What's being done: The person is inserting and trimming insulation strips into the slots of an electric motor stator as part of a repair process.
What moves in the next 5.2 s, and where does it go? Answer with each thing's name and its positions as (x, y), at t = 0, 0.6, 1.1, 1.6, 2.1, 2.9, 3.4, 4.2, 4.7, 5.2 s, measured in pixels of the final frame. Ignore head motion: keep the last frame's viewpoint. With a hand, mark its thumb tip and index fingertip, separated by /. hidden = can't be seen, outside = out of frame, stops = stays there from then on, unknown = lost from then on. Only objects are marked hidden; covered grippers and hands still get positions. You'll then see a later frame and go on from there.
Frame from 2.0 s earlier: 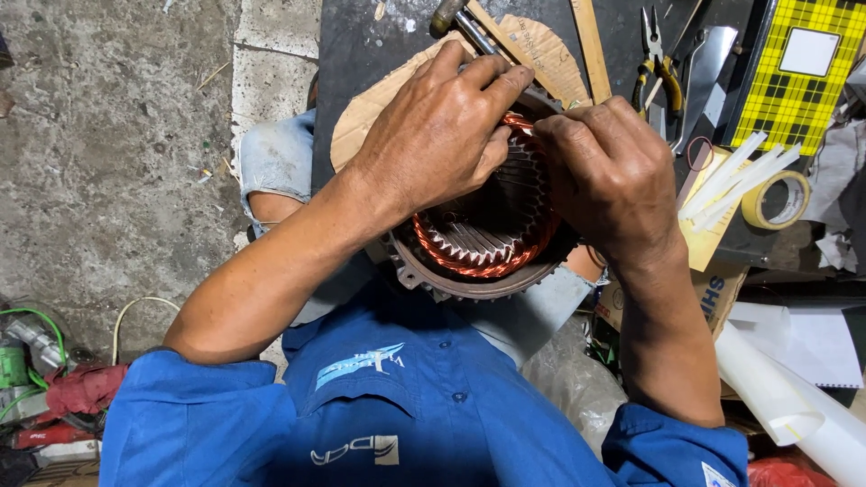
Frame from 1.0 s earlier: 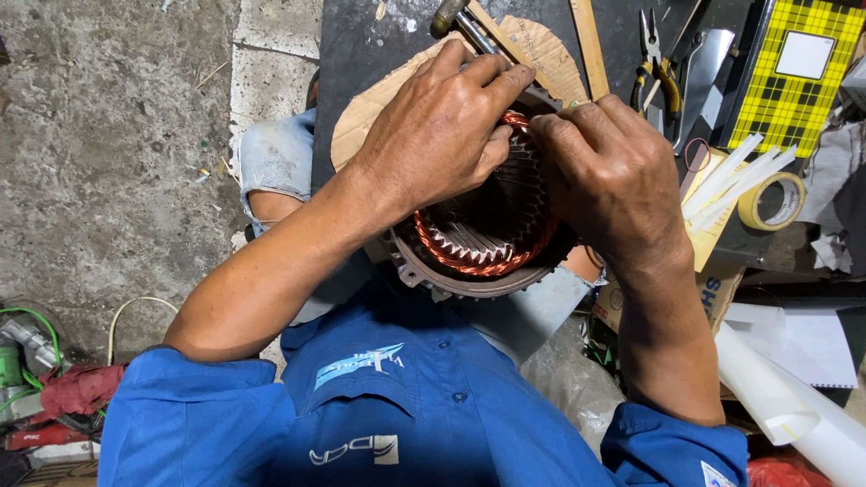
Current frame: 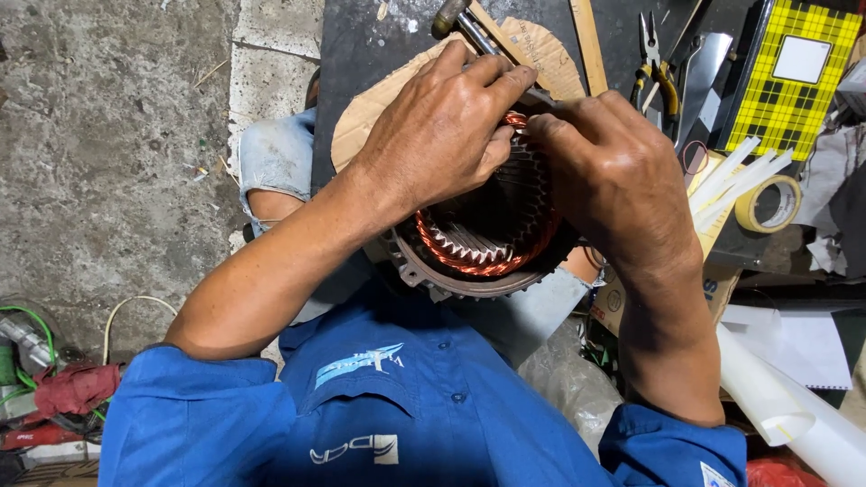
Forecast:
small white insulation piece: (522, 133) (556, 111) (527, 131) (532, 129) (527, 131) hidden hidden hidden hidden hidden
left hand: (502, 130)/(529, 66) (504, 130)/(527, 65) (500, 128)/(529, 65) (503, 130)/(530, 64) (502, 129)/(528, 66) (530, 119)/(549, 81) (540, 132)/(560, 83) (540, 123)/(566, 85) (547, 126)/(567, 85) (551, 128)/(571, 86)
right hand: (550, 128)/(537, 120) (565, 117)/(575, 98) (545, 125)/(549, 128) (552, 129)/(553, 129) (544, 133)/(547, 132) (553, 129)/(547, 126) (564, 165)/(566, 126) (559, 162)/(561, 125) (554, 168)/(561, 128) (548, 162)/(578, 134)

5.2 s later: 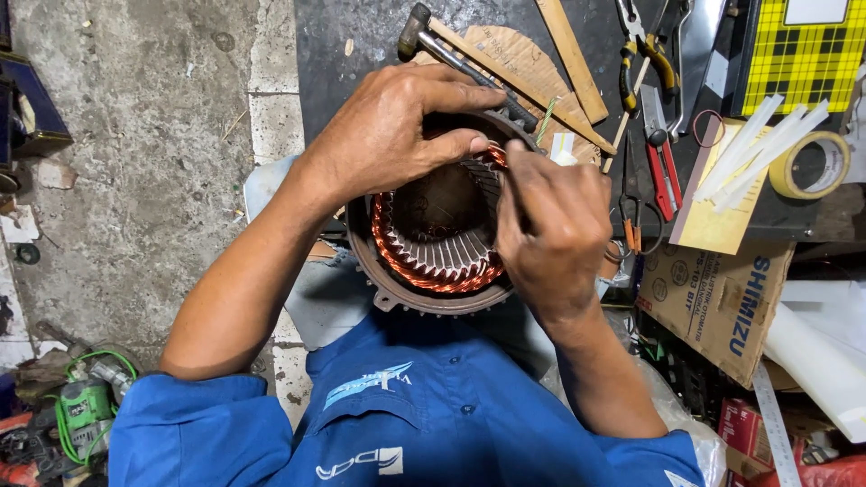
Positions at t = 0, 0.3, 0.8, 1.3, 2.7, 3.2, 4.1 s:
electric motor stator with copper windings: (441, 210) (448, 207) (461, 194) (451, 194) (477, 187) (493, 155) (448, 211)
left hand: (487, 140)/(503, 95) (489, 133)/(507, 90) (491, 129)/(508, 89) (487, 132)/(504, 92) (481, 132)/(472, 121) (486, 126)/(483, 116) (474, 142)/(470, 133)
right hand: (498, 173)/(516, 142) (512, 176)/(526, 151) (514, 167)/(515, 137) (514, 166)/(521, 135) (560, 209)/(537, 178) (551, 191)/(525, 152) (515, 206)/(512, 149)

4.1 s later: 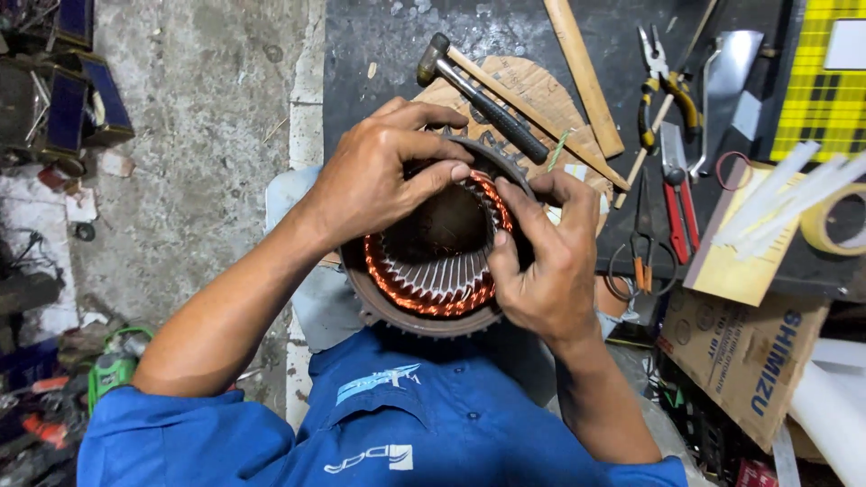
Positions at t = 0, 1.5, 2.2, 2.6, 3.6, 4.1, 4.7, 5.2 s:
left hand: (467, 169)/(467, 160) (434, 167)/(450, 155) (426, 167)/(449, 156) (422, 170)/(450, 158) (414, 169)/(448, 158) (372, 166)/(389, 180) (373, 165)/(409, 164) (436, 198)/(469, 168)
right hand: (504, 234)/(504, 178) (489, 224)/(478, 171) (494, 222)/(472, 171) (493, 223)/(476, 171) (486, 216)/(483, 174) (489, 217)/(487, 174) (490, 216)/(489, 174) (578, 223)/(578, 175)

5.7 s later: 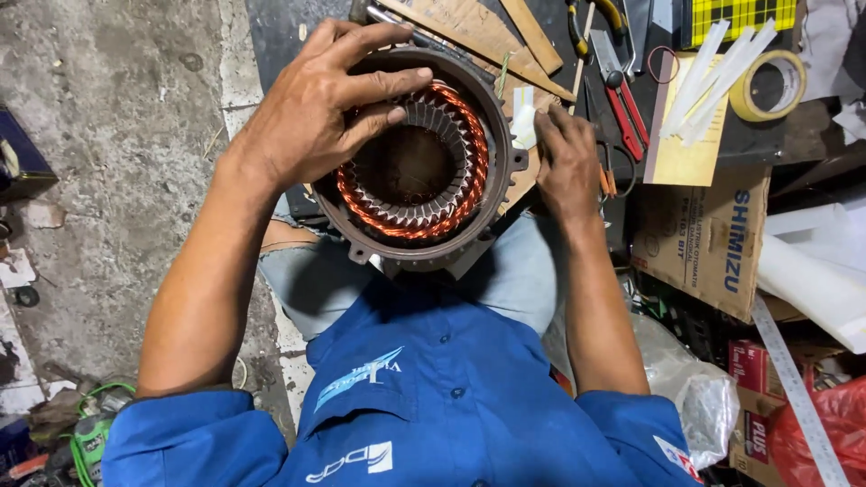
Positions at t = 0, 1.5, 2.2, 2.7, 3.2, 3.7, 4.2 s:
dark scissors with orange-wrapped handles: (605, 156) (605, 156) (615, 162) (576, 247) (504, 257) stops
wide white insulation paper piece: hidden (468, 206) (424, 167) (422, 170) (456, 183) (462, 187) (466, 189)
left hand: (404, 112)/(430, 72) (482, 213)/(488, 198) (428, 172)/(434, 148) (434, 180)/(429, 158) (473, 195)/(462, 171) (477, 199)/(470, 179) (478, 199)/(471, 183)
right hand: (553, 142)/(540, 110) (553, 198)/(569, 180) (601, 197)/(621, 165) (532, 256)/(539, 263) (465, 272)/(510, 273) (475, 265)/(518, 273) (475, 270)/(518, 278)

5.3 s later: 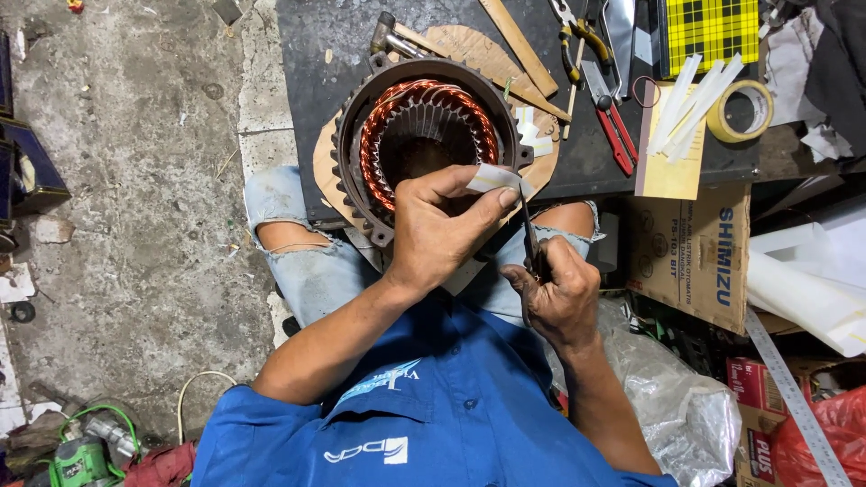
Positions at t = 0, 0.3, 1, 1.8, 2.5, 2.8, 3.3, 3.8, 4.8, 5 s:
dark scissors with orange-wrapped handles: (532, 243) (536, 247) (540, 249) (545, 274) (548, 287) (546, 290) (542, 294) (567, 289) (518, 234) (518, 234)
wide white insulation paper piece: (498, 180) (500, 186) (507, 190) (515, 241) (514, 274) (507, 284) (497, 291) (496, 274) (477, 169) (479, 171)
left hand: (514, 191)/(505, 167) (517, 203)/(513, 177) (505, 193)/(509, 181) (518, 242)/(522, 238) (520, 267)/(528, 263) (514, 272)/(525, 272) (505, 277)/(517, 278) (511, 258)/(517, 258) (496, 181)/(486, 159) (497, 181)/(485, 161)
right hand: (502, 264)/(536, 272) (507, 269)/(544, 274) (514, 270)/(549, 277) (520, 298)/(558, 301) (523, 314)/(564, 311) (523, 316)/(566, 311) (525, 318)/(568, 311) (534, 301)/(567, 302) (485, 253)/(526, 261) (485, 252)/(529, 260)

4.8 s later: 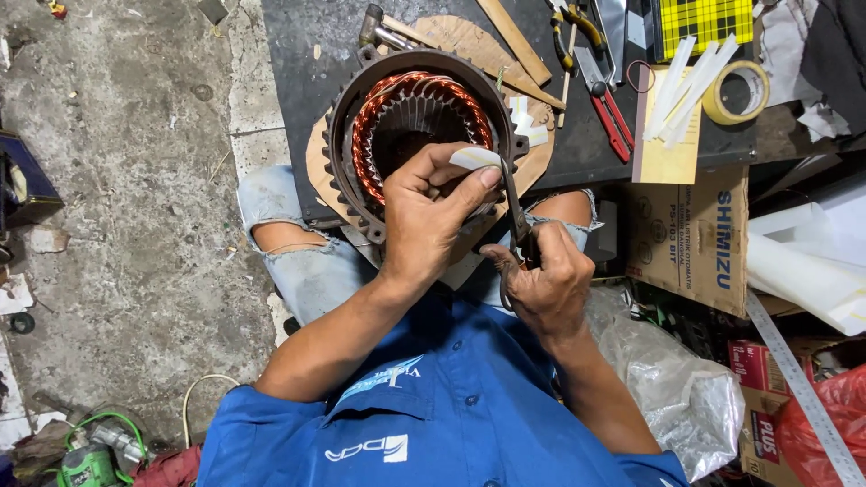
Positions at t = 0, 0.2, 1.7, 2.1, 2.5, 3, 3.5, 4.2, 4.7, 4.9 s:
dark scissors with orange-wrapped handles: (518, 223) (519, 223) (539, 236) (540, 236) (548, 236) (544, 237) (547, 241) (546, 246) (544, 251) (541, 254)
wide white insulation paper piece: (475, 158) (476, 160) (491, 179) (498, 191) (508, 191) (508, 203) (504, 220) (494, 238) (485, 247) (481, 250)
left hand: (495, 170)/(483, 148) (495, 170)/(483, 150) (505, 196)/(509, 168) (502, 208)/(514, 180) (509, 198)/(516, 177) (512, 192)/(515, 186) (508, 204)/(514, 198) (501, 225)/(514, 220) (498, 226)/(513, 223) (496, 230)/(511, 226)
right hand: (486, 244)/(528, 250) (486, 244)/(530, 250) (508, 260)/(554, 262) (514, 264)/(559, 262) (523, 260)/(567, 267) (517, 264)/(561, 264) (527, 268)/(570, 272) (528, 276)/(574, 271) (530, 281)/(574, 273) (526, 284)/(570, 277)

